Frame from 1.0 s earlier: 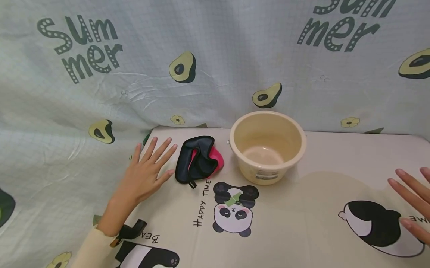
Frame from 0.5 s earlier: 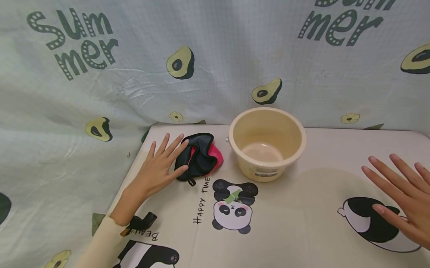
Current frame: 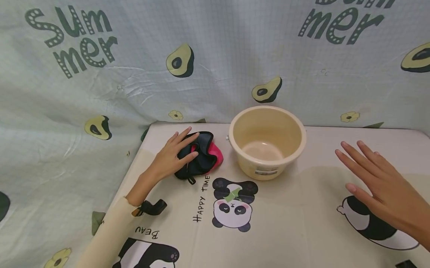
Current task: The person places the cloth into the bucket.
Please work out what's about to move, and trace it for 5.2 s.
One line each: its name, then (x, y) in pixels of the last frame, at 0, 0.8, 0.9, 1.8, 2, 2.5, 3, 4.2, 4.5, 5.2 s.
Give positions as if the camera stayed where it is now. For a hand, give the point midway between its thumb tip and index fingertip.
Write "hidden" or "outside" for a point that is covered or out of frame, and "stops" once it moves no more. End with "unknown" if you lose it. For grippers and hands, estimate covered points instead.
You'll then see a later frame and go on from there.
black and pink cloth: (200, 156) (199, 155) (200, 155) (204, 157) (203, 157) (204, 153) (203, 151) (203, 139) (203, 137) (204, 133)
left hand: (195, 144) (203, 146) (204, 148) (210, 153) (209, 152) (206, 146) (203, 142) (202, 132) (202, 129) (201, 124)
right hand: (336, 168) (292, 131) (289, 132) stops

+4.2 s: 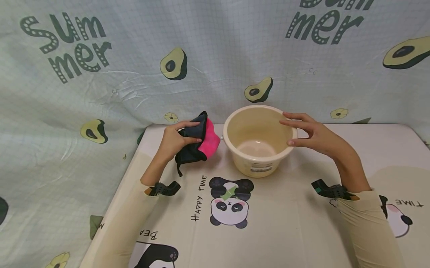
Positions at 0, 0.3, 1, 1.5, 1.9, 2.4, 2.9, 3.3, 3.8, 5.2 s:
black and pink cloth: (198, 139) (198, 137) (199, 132) (199, 127) (200, 122) (200, 120) (201, 117) (203, 115) (210, 111) (249, 103)
left hand: (197, 132) (197, 129) (196, 125) (194, 120) (194, 115) (194, 112) (194, 110) (196, 106) (204, 101) (245, 94)

